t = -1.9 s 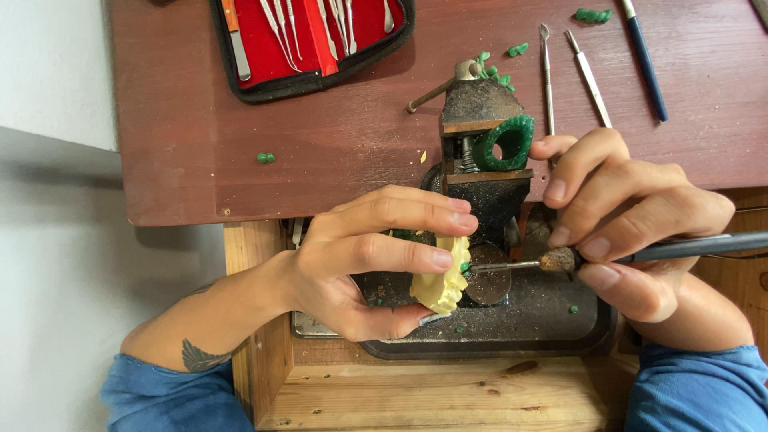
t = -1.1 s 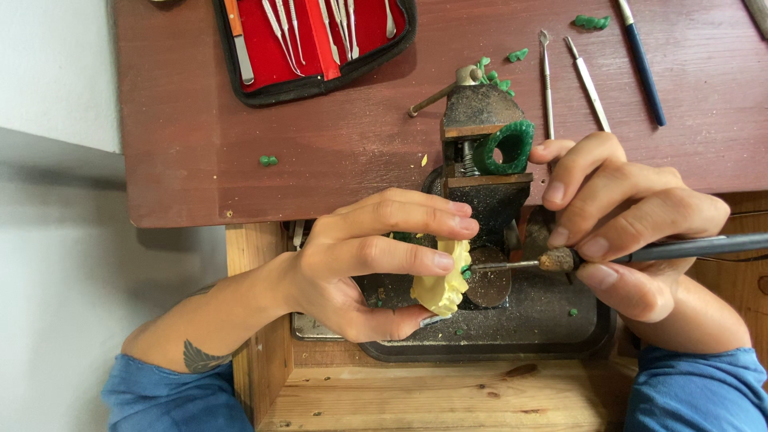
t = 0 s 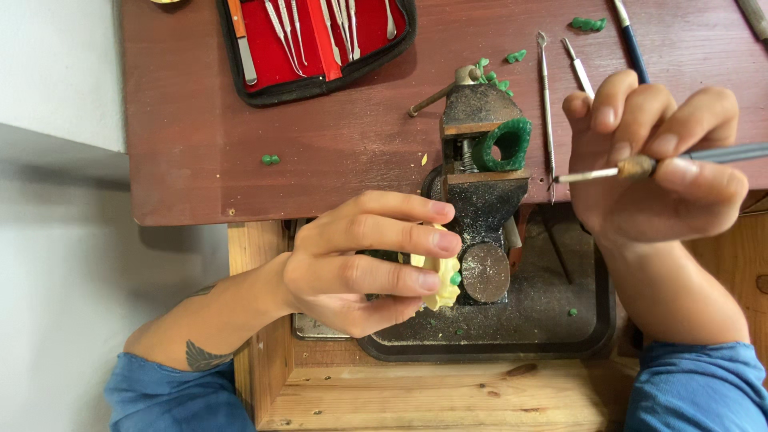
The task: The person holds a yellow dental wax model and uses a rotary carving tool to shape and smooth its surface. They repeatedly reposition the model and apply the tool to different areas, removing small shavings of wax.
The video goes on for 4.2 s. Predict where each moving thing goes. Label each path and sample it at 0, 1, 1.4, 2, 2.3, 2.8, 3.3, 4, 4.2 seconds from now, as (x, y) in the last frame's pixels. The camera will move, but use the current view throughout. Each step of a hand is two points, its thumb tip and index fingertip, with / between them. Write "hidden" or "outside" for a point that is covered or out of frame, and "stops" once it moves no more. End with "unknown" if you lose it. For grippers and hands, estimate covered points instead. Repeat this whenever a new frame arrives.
yellow dental model: (442, 269) (427, 281) (412, 284) (415, 276) (423, 267) stops
pen-shaped wax carving tool: (691, 160) (697, 115) (697, 116) (683, 122) (668, 125) stops
left hand: (431, 291)/(433, 280) (415, 322)/(402, 276) (409, 347)/(397, 267) (426, 344)/(406, 259) (437, 322)/(416, 246) (439, 323)/(414, 244) (434, 321)/(412, 240) stops
right hand: (669, 177)/(664, 156) (675, 122)/(667, 107) (675, 123)/(664, 108) (663, 133)/(659, 115) (645, 130)/(647, 114) stops

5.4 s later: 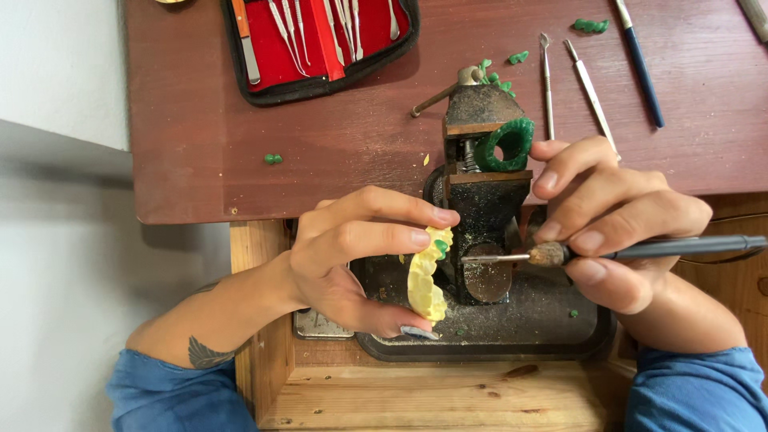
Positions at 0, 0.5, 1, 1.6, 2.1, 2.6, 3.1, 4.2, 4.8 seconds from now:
yellow dental model: (422, 271) (421, 270) (419, 270) (418, 271) (420, 271) (419, 271) (419, 269) (411, 259) (411, 256)
pen-shaped wax carving tool: (624, 251) (613, 247) (608, 246) (608, 246) (607, 245) (609, 242) stops
left hand: (429, 326)/(423, 241) (432, 330)/(419, 239) (432, 334)/(418, 237) (431, 333)/(416, 238) (432, 334)/(417, 240) (432, 331)/(417, 242) (429, 325)/(419, 240) (394, 298)/(429, 230) (389, 290)/(427, 224)
right hand: (582, 262)/(589, 246) (573, 262)/(578, 246) (569, 258)/(571, 245) (567, 257)/(572, 244) (564, 255)/(572, 243) (569, 251)/(575, 238) (567, 254)/(572, 238) (579, 254)/(586, 237) (568, 249)/(579, 233)

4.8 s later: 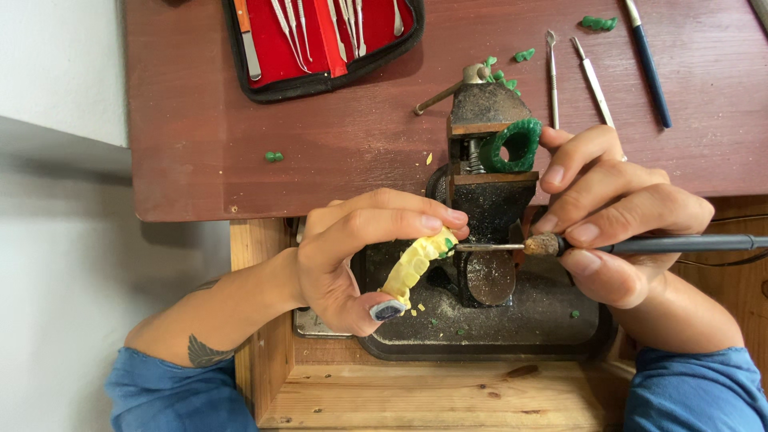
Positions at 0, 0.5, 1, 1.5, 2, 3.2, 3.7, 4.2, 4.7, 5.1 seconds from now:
yellow dental model: (415, 259) (415, 260) (415, 260) (415, 262) (415, 261) (411, 253) (422, 220) stops
pen-shaped wax carving tool: (620, 245) (622, 244) (623, 241) (624, 241) (624, 242) (628, 244) (645, 224) (635, 224) (637, 220) (636, 218)
left hand: (392, 294)/(431, 227) (392, 295)/(431, 229) (394, 297)/(433, 231) (394, 299)/(433, 233) (396, 301)/(431, 231) (386, 293)/(423, 219) (368, 230)/(444, 197) stops
right hand: (574, 253)/(586, 237) (576, 253)/(586, 237) (574, 248)/(584, 235) (578, 250)/(586, 237) (575, 250)/(589, 237) (578, 255)/(590, 239) (601, 231)/(610, 215) (584, 230)/(599, 211) (589, 225)/(596, 209) (585, 223)/(594, 208)

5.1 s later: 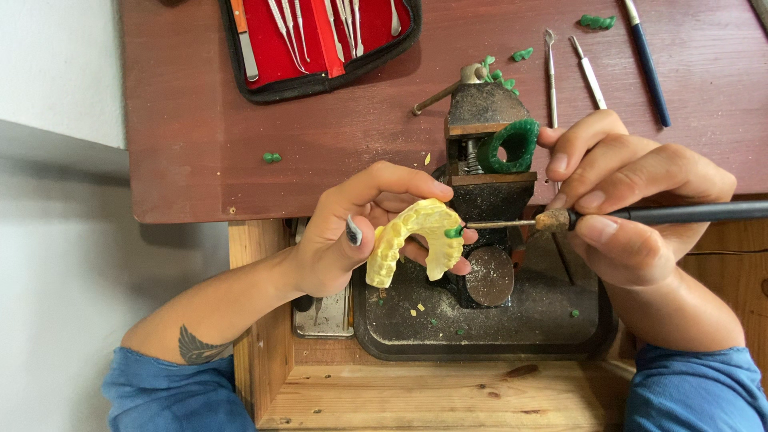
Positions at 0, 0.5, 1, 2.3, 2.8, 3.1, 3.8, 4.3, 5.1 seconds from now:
yellow dental model: (421, 217) (420, 217) (420, 217) (416, 237) (409, 256) (408, 259) (400, 241) (402, 243) (402, 248)
pen-shaped wax carving tool: (635, 216) (638, 215) (636, 212) (675, 192) (686, 127) stops
left hand: (363, 230)/(443, 196) (363, 226)/(443, 193) (363, 226)/(444, 193) (363, 292)/(437, 211) (387, 342)/(419, 221) (393, 345)/(417, 227) (360, 310)/(417, 210) (364, 326)/(412, 211) (358, 335)/(414, 217)
right hand: (584, 222)/(593, 206) (589, 222)/(596, 207) (586, 217)/(599, 202) (635, 202)/(637, 182) (657, 137)/(659, 118) stops

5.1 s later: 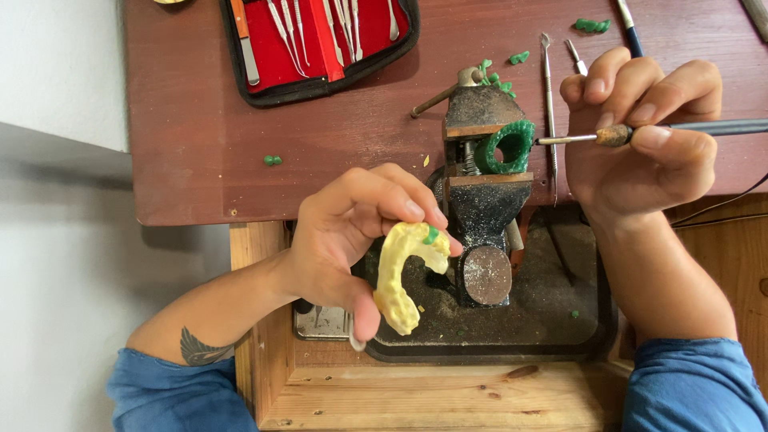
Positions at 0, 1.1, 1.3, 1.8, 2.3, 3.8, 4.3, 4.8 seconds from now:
yellow dental model: (401, 245) (431, 274) (427, 273) (433, 268) (420, 262) (421, 262) (410, 257) (410, 257)
pen-shaped wax carving tool: (674, 130) (674, 130) (675, 129) (673, 129) (672, 129) (624, 253) (620, 255) (601, 268)
left hand: (358, 330)/(413, 215) (415, 348)/(428, 259) (420, 335)/(430, 256) (422, 321)/(432, 254) (411, 311)/(430, 245) (414, 324)/(434, 236) (405, 348)/(415, 231) (407, 349)/(405, 230)
right hand: (647, 139)/(650, 122) (648, 139)/(650, 121) (648, 139)/(650, 121) (647, 137)/(648, 122) (648, 137)/(649, 122) (582, 265)/(597, 249) (580, 266)/(592, 250) (556, 267)/(570, 259)

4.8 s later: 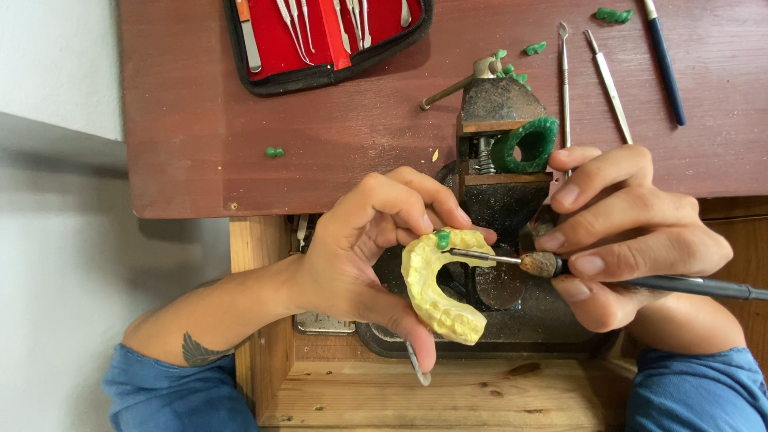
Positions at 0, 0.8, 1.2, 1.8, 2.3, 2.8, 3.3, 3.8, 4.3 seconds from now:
yellow dental model: (422, 264) (425, 227) (428, 213) (427, 207) (433, 257) (435, 266) stops
pen-shaped wax carving tool: (624, 278) (648, 248) (649, 240) (650, 228) (658, 239) (631, 257) stops
left hand: (418, 361)/(418, 235) (393, 279)/(438, 199) (378, 235)/(446, 192) (378, 223)/(458, 181) (416, 316)/(444, 204) (431, 341)/(430, 234) (435, 342)/(434, 243) stops
right hand: (574, 276)/(590, 267) (607, 251)/(626, 235) (607, 241)/(626, 227) (605, 233)/(623, 217) (621, 250)/(635, 233) (587, 265)/(600, 252) (590, 263)/(604, 247) stops

